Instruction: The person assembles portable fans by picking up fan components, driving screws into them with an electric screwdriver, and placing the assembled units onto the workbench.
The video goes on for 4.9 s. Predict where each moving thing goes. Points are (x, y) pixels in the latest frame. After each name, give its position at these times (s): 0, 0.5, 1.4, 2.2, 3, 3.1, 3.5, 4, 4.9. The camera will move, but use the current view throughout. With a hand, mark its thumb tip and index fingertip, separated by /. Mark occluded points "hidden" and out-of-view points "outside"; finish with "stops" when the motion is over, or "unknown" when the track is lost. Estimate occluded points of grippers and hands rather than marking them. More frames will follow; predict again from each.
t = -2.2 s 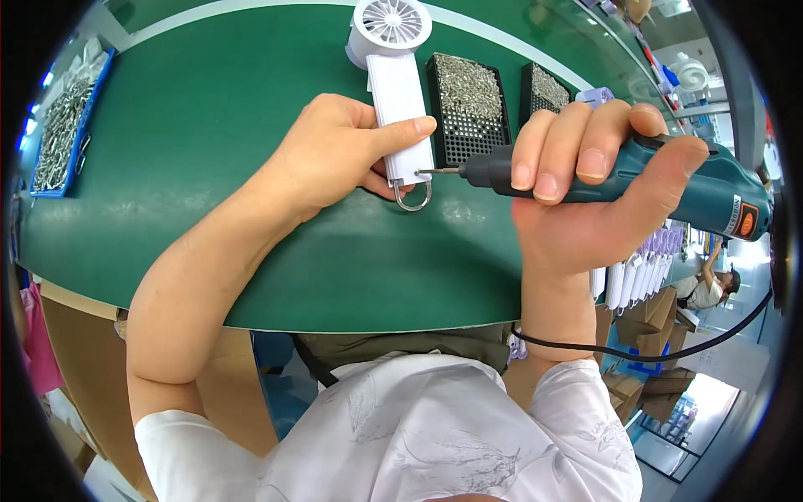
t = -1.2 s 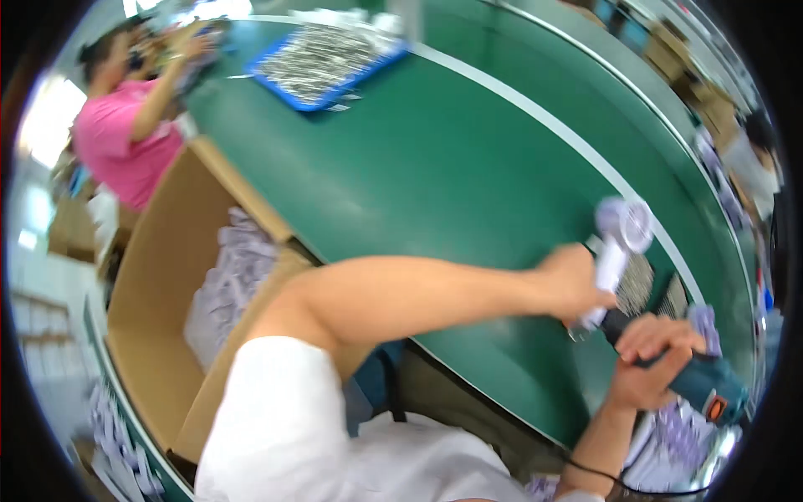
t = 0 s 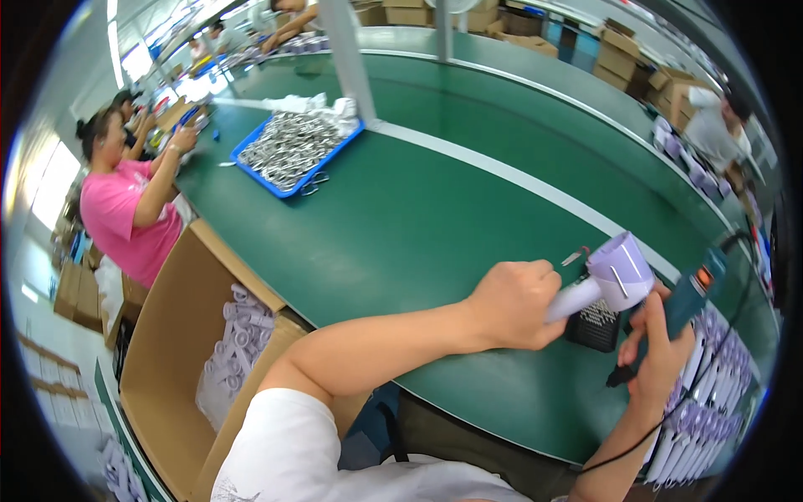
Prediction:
white and purple handheld fan: (595, 284) (585, 278) (589, 298) (560, 383) (525, 376) (525, 376) (531, 377) (534, 372) (526, 380)
teal electric screwdriver: (674, 314) (660, 296) (664, 299) (626, 307) (594, 317) (590, 317) (599, 322) (595, 306) (570, 336)
left hand: (557, 314)/(543, 298) (543, 300)/(528, 293) (554, 273)/(560, 253) (552, 354)/(598, 294) (517, 350)/(541, 313) (515, 350)/(543, 317) (523, 345)/(538, 323) (537, 332)/(548, 318) (513, 354)/(559, 320)
right hand: (653, 294)/(649, 285) (635, 282)/(624, 294) (650, 289)/(629, 312) (612, 306)/(594, 324) (553, 348)/(574, 334) (547, 351)/(572, 333) (558, 353)/(577, 313) (565, 350)/(580, 314) (549, 364)/(563, 328)

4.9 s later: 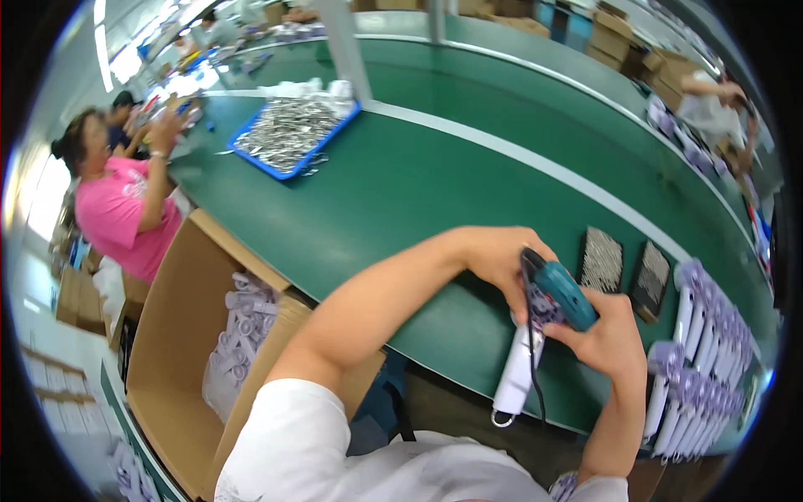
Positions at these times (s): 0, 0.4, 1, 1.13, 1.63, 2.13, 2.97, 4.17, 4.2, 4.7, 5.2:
white and purple handheld fan: (527, 345) (525, 339) (535, 345) (535, 345) (535, 345) (535, 346) (542, 352) (536, 364) (536, 366) (537, 351) (539, 350)
teal electric screwdriver: (567, 299) (691, 264) (685, 270) (683, 267) (681, 260) (679, 253) (660, 304) (623, 267) (621, 269) (711, 291) (722, 272)
left hand: (511, 320)/(555, 284) (514, 316)/(553, 280) (517, 330)/(553, 287) (519, 327)/(556, 289) (518, 328)/(555, 288) (517, 329)/(554, 288) (528, 329)/(563, 292) (525, 325)/(546, 306) (521, 324)/(543, 306) (523, 328)/(559, 292) (520, 331)/(556, 291)
right hand: (548, 328)/(560, 291) (650, 256)/(644, 261) (687, 226)/(670, 242) (683, 224)/(667, 237) unknown

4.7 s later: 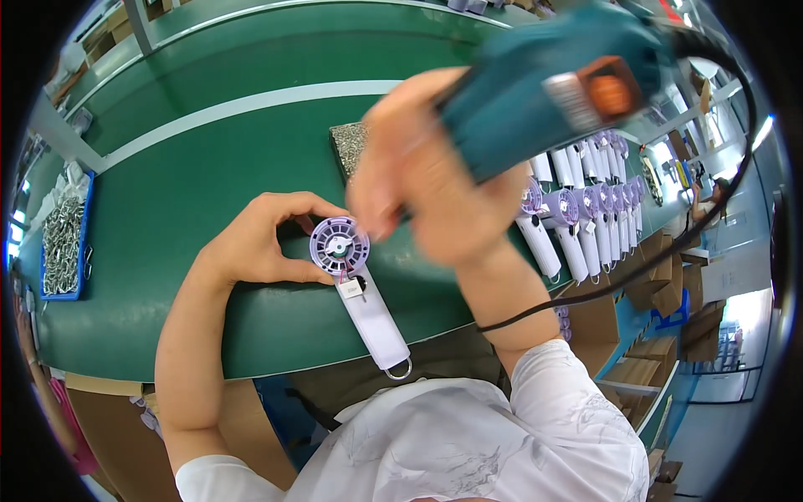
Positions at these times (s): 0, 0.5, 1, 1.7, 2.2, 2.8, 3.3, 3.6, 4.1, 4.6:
teal electric screwdriver: (514, 113) (543, 91) (527, 89) (520, 86) (546, 96) (457, 163) (422, 160) (373, 137) (366, 127) (482, 103)
left hand: (327, 281)/(341, 220) (324, 288)/(339, 221) (321, 290)/(336, 220) (321, 290)/(338, 219) (327, 286)/(342, 218) (339, 281)/(351, 216) (341, 278)/(349, 216) (343, 277)/(345, 217) (343, 280)/(345, 221) (333, 282)/(344, 216)
right hand: (379, 138)/(373, 118) (505, 61)/(499, 82) (497, 58)/(490, 75) (489, 57)/(484, 75) (523, 57)/(512, 78) (485, 82)/(413, 86) (378, 95)/(360, 101) (284, 152)/(301, 142) (287, 153)/(300, 147) (437, 62)/(428, 84)

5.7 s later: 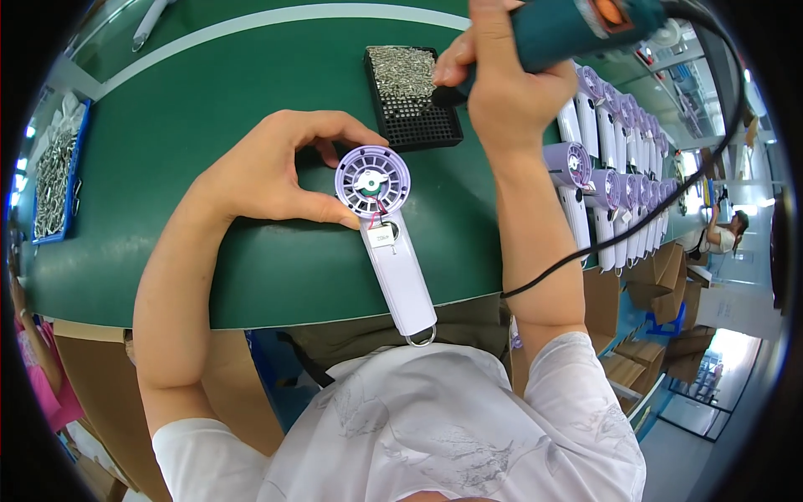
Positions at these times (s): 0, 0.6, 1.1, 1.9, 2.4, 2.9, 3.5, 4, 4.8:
teal electric screwdriver: (546, 40) (586, 128) (564, 124) (574, 132) (593, 114) (595, 119) (613, 133) (640, 168) (635, 174)
left hand: (353, 226)/(376, 149) (354, 224)/(384, 148) (356, 220)/(385, 147) (363, 218)/(390, 139) (362, 217)/(388, 153) (362, 217)/(387, 156) (355, 214)/(363, 173) (367, 191)/(373, 162) (376, 189)/(389, 170)
right hand: outside/(482, 6) (668, 70)/(578, 23) (639, 55)/outside (638, 58)/outside (619, 43)/(517, 12) (613, 16)/outside (649, 83)/(563, 24) (673, 139)/(607, 69) (686, 159)/(622, 85)

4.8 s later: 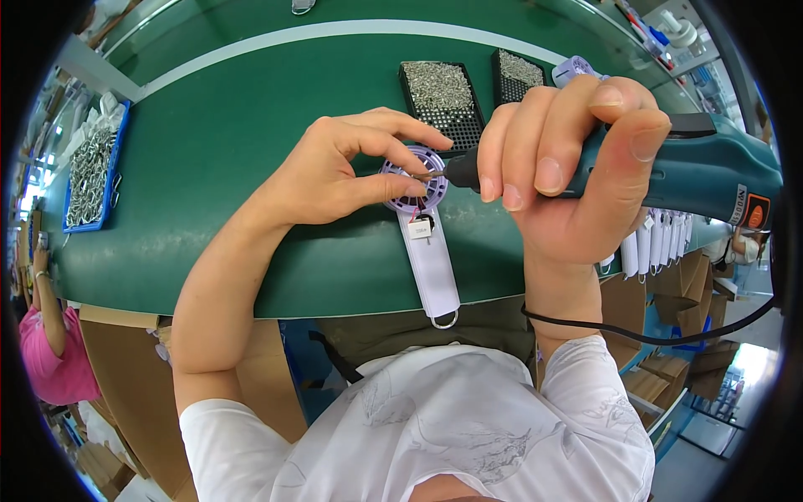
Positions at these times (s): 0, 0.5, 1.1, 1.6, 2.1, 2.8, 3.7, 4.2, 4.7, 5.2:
white and purple handheld fan: (423, 233) (424, 235) (425, 232) (426, 233) (426, 236) (445, 240) (465, 250) (491, 248) (560, 225) (580, 208)
teal electric screwdriver: (624, 166) (620, 162) (600, 132) (550, 96) (541, 88) (561, 244) (490, 306) (480, 296) (550, 266) (552, 239)
left hand: (412, 193)/(424, 176) (404, 209)/(439, 145) (392, 219)/(425, 145) (394, 212)/(426, 143) (393, 215)/(424, 149) (405, 222)/(428, 155) (418, 239)/(445, 171) (443, 244)/(465, 180) (431, 229)/(450, 136) (362, 114)/(355, 91)
right hand: (674, 151)/(600, 94) (656, 125)/(585, 68) (576, 72)/(532, 70) (476, 70)/(467, 76) (419, 105)/(440, 100) (508, 267)/(520, 243) (487, 305)/(503, 272) (504, 298)/(519, 257) (543, 282)/(572, 252) (555, 267)/(587, 235)

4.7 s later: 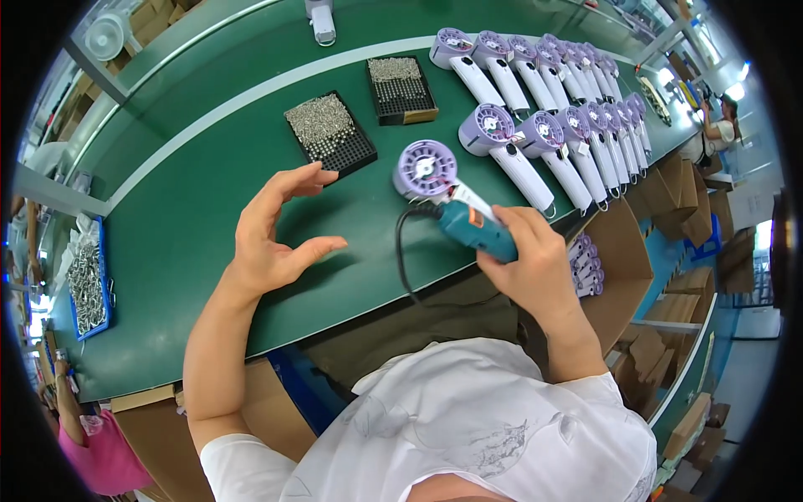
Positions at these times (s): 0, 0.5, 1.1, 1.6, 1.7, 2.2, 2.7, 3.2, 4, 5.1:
white and purple handheld fan: (452, 192) (479, 167) stops
teal electric screwdriver: (483, 233) (482, 208) (452, 288) (466, 257) (463, 247) (366, 144) (302, 163) (295, 161) (377, 39) (360, 53)
white and purple handheld fan: (321, 16) (321, 16) (347, 12) outside (255, 20) (200, 166) (206, 163) (210, 163) (235, 190) (238, 186)
left hand: (343, 243)/(320, 162) (267, 171)/(254, 155) (365, 16)/(336, 22) (326, 2)/(319, 16) (292, 25)/(290, 37) (240, 160)/(250, 159) (251, 160)/(261, 157) (255, 170)/(265, 157) (267, 194)/(275, 196) (271, 193)/(274, 200)
right hand: (486, 251)/(498, 212) (499, 233)/(514, 189) (470, 304)/(461, 248) (467, 273)/(466, 229) (463, 266)/(467, 231) (316, 176)/(320, 150) (272, 202)/(284, 179) (272, 197)/(292, 187) (321, 19)/(325, 42) (301, 47)/(315, 74)

